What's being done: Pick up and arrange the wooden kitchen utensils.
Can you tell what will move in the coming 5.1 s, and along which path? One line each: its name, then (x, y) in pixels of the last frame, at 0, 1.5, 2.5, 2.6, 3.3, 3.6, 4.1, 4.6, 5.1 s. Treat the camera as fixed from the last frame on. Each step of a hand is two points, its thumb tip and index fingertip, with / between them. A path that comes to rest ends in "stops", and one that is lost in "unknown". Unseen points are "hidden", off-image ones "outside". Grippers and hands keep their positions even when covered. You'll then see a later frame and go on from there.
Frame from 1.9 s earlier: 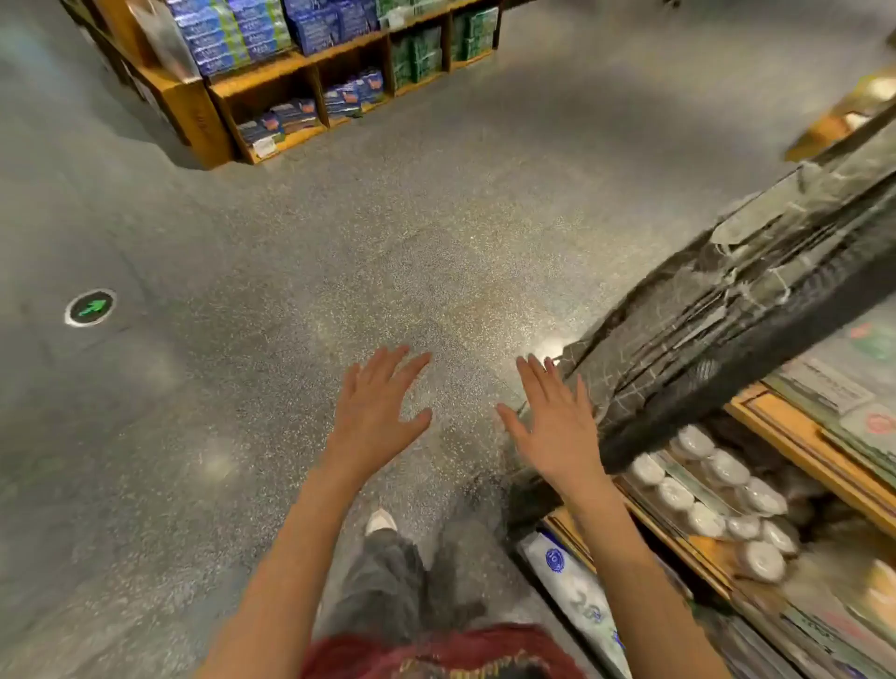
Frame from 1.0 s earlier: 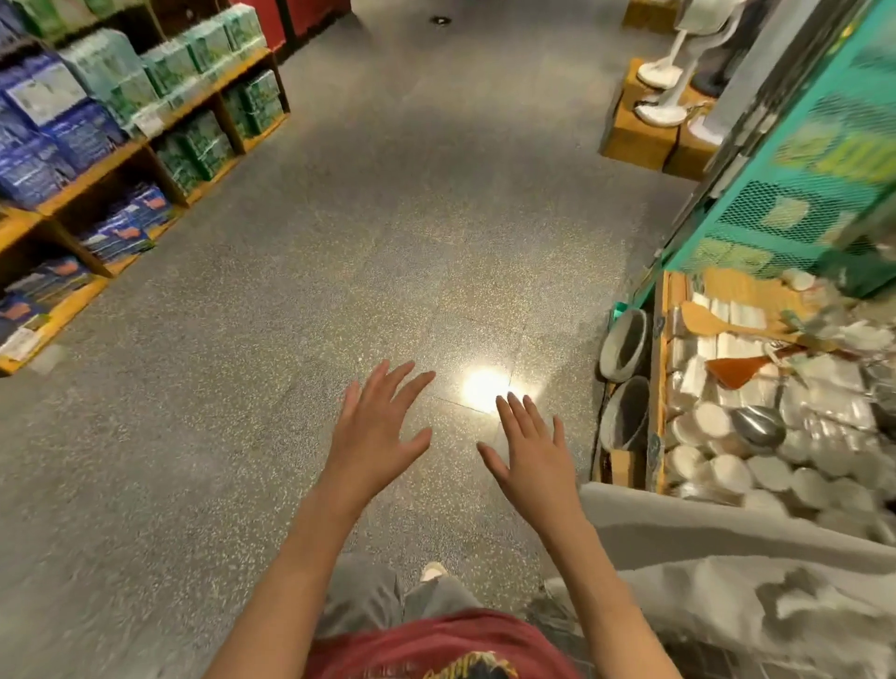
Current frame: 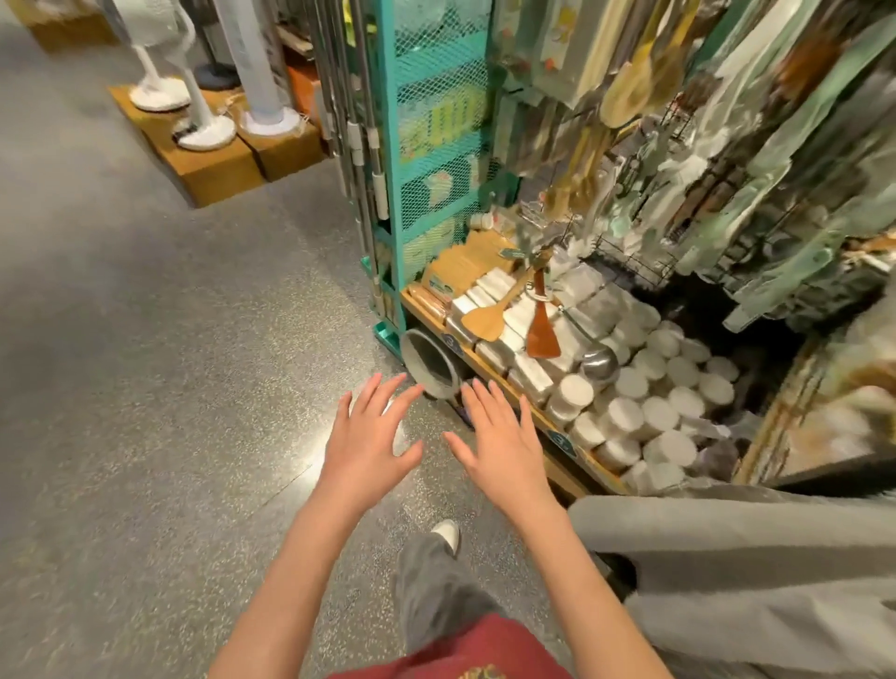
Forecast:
light wooden spatula: (504, 301) (511, 308) (529, 319) (528, 320) (527, 319) (530, 317) (511, 298) (578, 262) outside
reddish-brown wooden spatula with card label: (540, 315) (540, 315) (545, 316) (545, 315) (541, 316) (537, 309) (517, 292) (576, 273) outside
steel ladle with wooden handle: (581, 339) (581, 322) (569, 326) (563, 325) (570, 316) (574, 302) (555, 288) (627, 287) outside
left hand: (426, 434)/(422, 377) (514, 306)/(528, 292) (549, 307)/(545, 302) (549, 312)/(541, 296) (548, 304)/(535, 292) (539, 299)/(538, 279) (531, 277)/(535, 265) (608, 286)/(632, 282) outside
right hand: (447, 428)/(466, 378) (547, 310)/(562, 300) (559, 320)/(561, 314) (554, 319)/(558, 313) (558, 310)/(560, 303) (565, 299)/(564, 291) (546, 283)/(546, 278) (637, 283)/(621, 269) outside

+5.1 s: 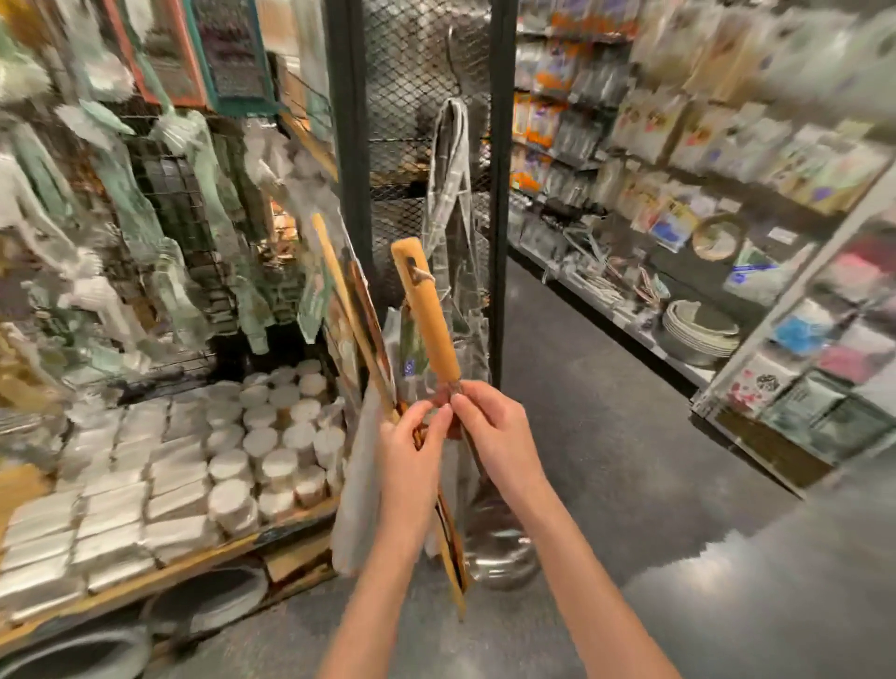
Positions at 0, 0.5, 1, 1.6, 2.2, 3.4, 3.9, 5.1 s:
light wooden spatula: (395, 420) (619, 343) (630, 232) (570, 173) (471, 133) (309, 76) (261, 45) (244, 20)
reddish-brown wooden spatula with card label: (412, 434) (626, 349) (636, 238) (573, 173) (475, 132) (311, 72) (264, 42) (247, 17)
steel ladle with wooden handle: (459, 417) (643, 365) (640, 248) (583, 175) (486, 131) (328, 51) (277, 23) (262, 6)
left hand: (448, 405)/(457, 400) (659, 339)/(660, 331) (652, 226)/(661, 230) (585, 172)/(590, 175) (481, 131)/(483, 133) (312, 80)/(315, 76) (265, 50)/(265, 45) (246, 27)/(248, 21)
right hand: (455, 399)/(440, 392) (664, 335)/(658, 324) (659, 219)/(652, 215) (593, 133)/(613, 93) (481, 97)/(490, 68) (300, 37)/(297, 10) (238, 0)/outside outside

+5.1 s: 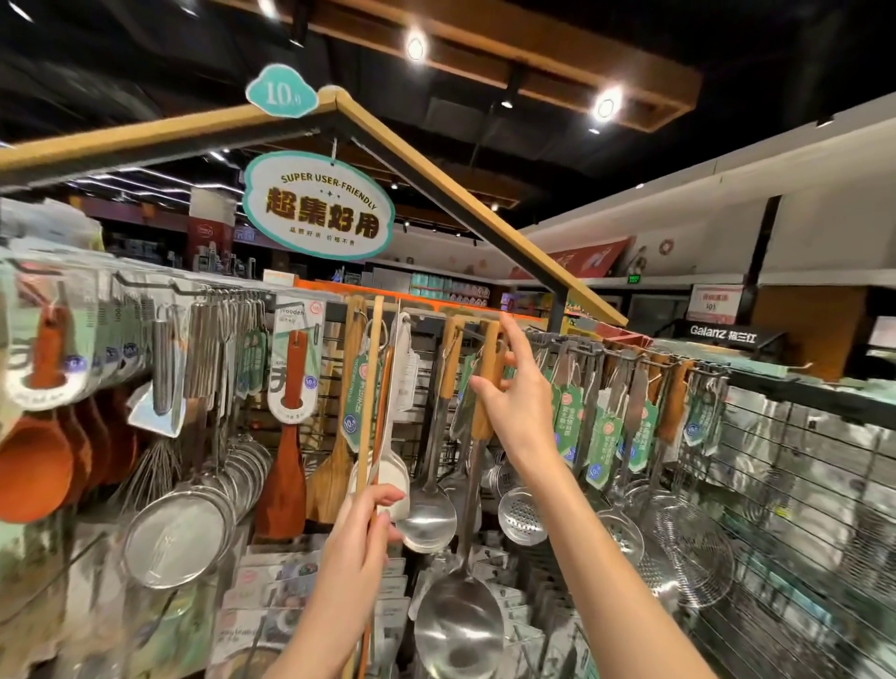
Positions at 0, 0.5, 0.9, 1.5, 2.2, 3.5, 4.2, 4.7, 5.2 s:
light wooden spatula: (361, 483) (360, 483) (363, 507) (369, 508) (321, 500) (189, 493) (344, 482) (353, 473) (349, 474)
reddish-brown wooden spatula with card label: (375, 483) (370, 491) (370, 523) (372, 526) (372, 532) (247, 471) (234, 455) (234, 455) (244, 460)
steel ladle with wooden handle: (473, 490) (465, 459) (434, 468) stops
left hand: (385, 506)/(408, 500) (382, 495)/(404, 493) (382, 507)/(368, 507) (377, 515)/(372, 503) (331, 517)/(340, 519) (164, 467)/(167, 497) (346, 477)/(343, 493) (353, 470)/(356, 479) (290, 403)/(285, 350)
right hand: (472, 376)/(503, 307) (459, 374)/(478, 310) (430, 385)/(430, 369) (400, 377)/(408, 344) (411, 360)/(410, 334) (286, 359)/(284, 330) (345, 356)/(359, 285) (357, 364)/(362, 302) (359, 357)/(362, 304)

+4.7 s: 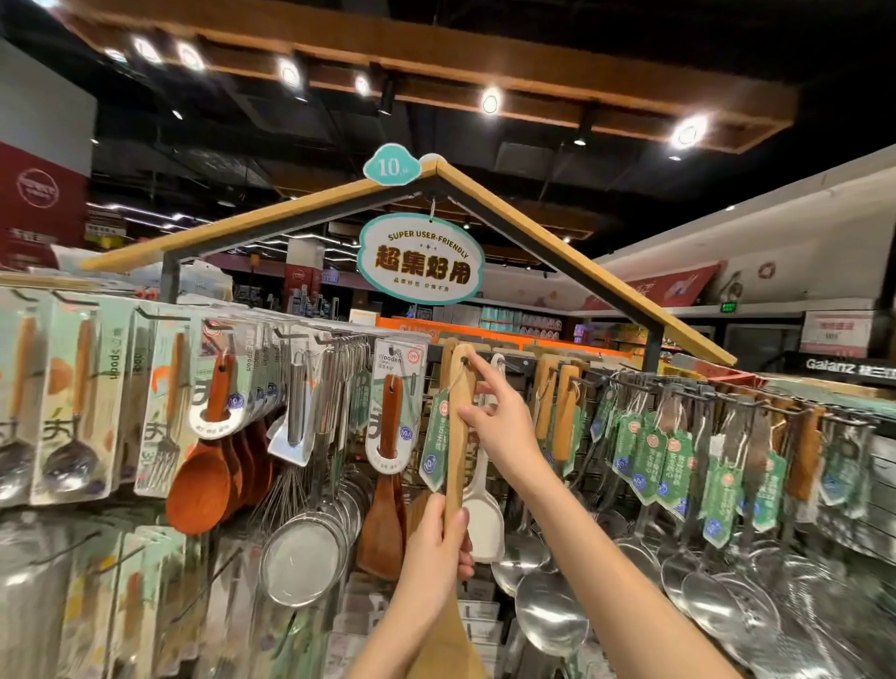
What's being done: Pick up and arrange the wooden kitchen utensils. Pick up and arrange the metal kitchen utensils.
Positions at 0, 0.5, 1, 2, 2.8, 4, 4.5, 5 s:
light wooden spatula: (454, 511) (446, 511) (427, 473) (427, 473) hidden hidden hidden hidden
reddish-brown wooden spatula with card label: (386, 476) (376, 493) (384, 472) (373, 604) hidden hidden hidden hidden
left hand: (462, 509)/(464, 518) (403, 441)/(399, 392) (422, 408)/(416, 370) outside unknown
right hand: (464, 406)/(469, 348) (459, 398)/(462, 348) (459, 418)/(474, 385) outside unknown

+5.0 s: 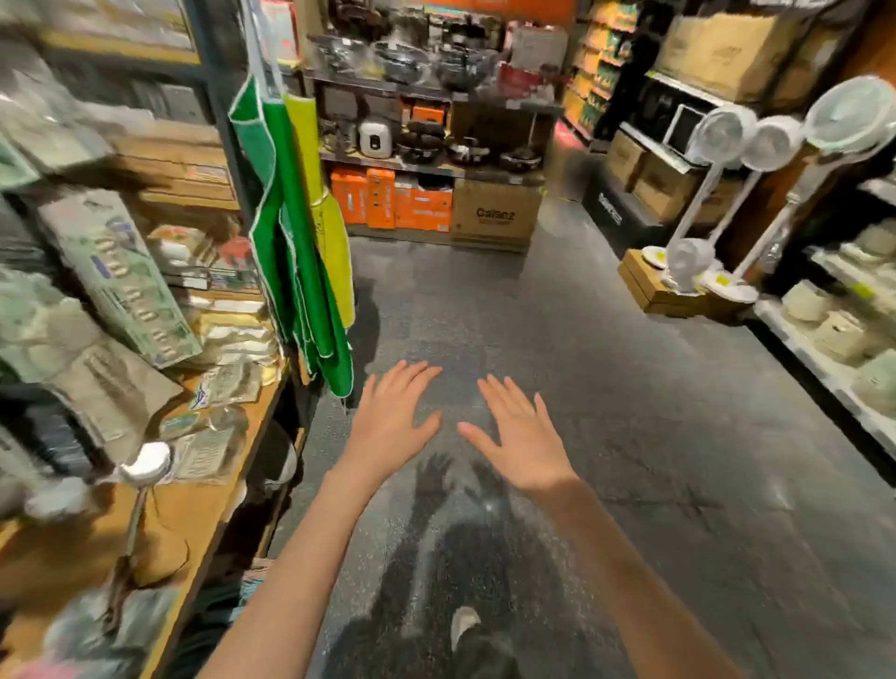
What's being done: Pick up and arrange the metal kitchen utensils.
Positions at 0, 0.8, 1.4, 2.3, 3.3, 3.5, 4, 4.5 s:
light wooden spatula: (157, 532) hidden hidden (175, 557) (225, 523) (207, 528) outside hidden
shiny steel spatula with dark wooden handle: (133, 529) (133, 529) (133, 529) (128, 538) (218, 482) (202, 472) outside hidden
dark metal spatula with wooden handle and tag: hidden hidden hidden hidden (224, 402) (197, 398) outside hidden
left hand: (441, 408)/(439, 363) (179, 377)/(147, 360) (158, 487)/(124, 478) (148, 492)/(132, 503) (222, 464)/(224, 477) (201, 453)/(205, 465) outside unknown
right hand: (458, 421)/(479, 373) (194, 367)/(183, 344) (170, 444)/(155, 433) (171, 436)/(171, 441) (224, 403)/(220, 412) (193, 405)/(193, 409) outside unknown

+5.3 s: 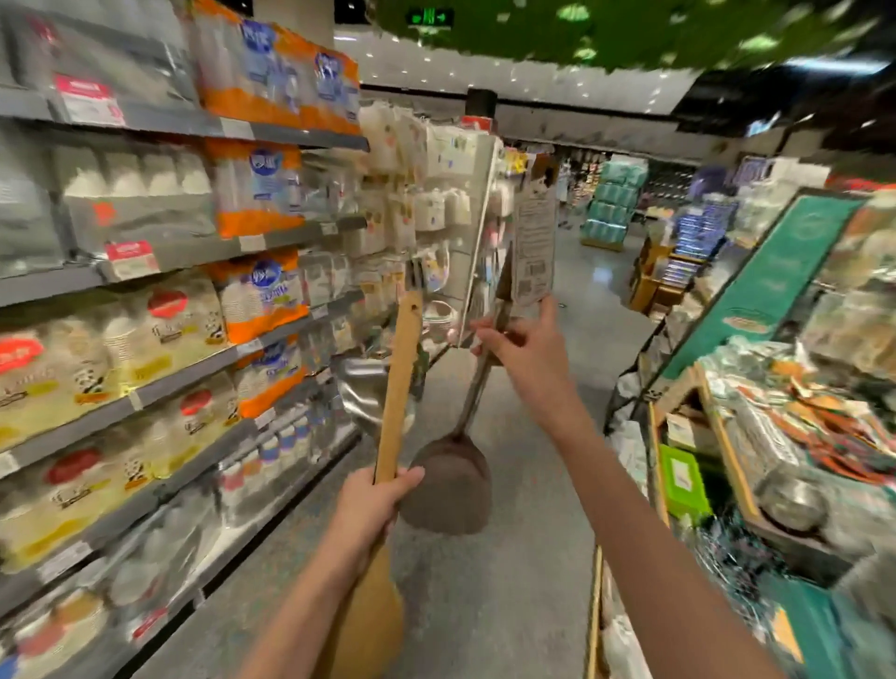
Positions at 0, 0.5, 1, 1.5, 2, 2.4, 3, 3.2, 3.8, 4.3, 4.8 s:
light wooden spatula: (384, 483) (530, 337) (637, 298) (746, 305) (857, 346) outside outside outside outside outside outside
shiny steel spatula with dark wooden handle: (378, 490) (527, 336) (633, 291) (737, 289) (840, 324) outside outside outside outside outside outside
dark metal spatula with wooden handle and tag: (487, 357) (608, 275) (704, 252) (818, 267) outside outside outside outside outside outside outside
left hand: (423, 470)/(410, 486) (554, 336)/(543, 338) (656, 300)/(646, 303) (759, 310)/(750, 310) (868, 356)/(854, 351) outside outside outside outside outside outside
right hand: (474, 328)/(510, 289) (608, 250)/(633, 225) (713, 237)/(739, 200) (830, 253)/(865, 222) outside outside outside outside outside outside outside

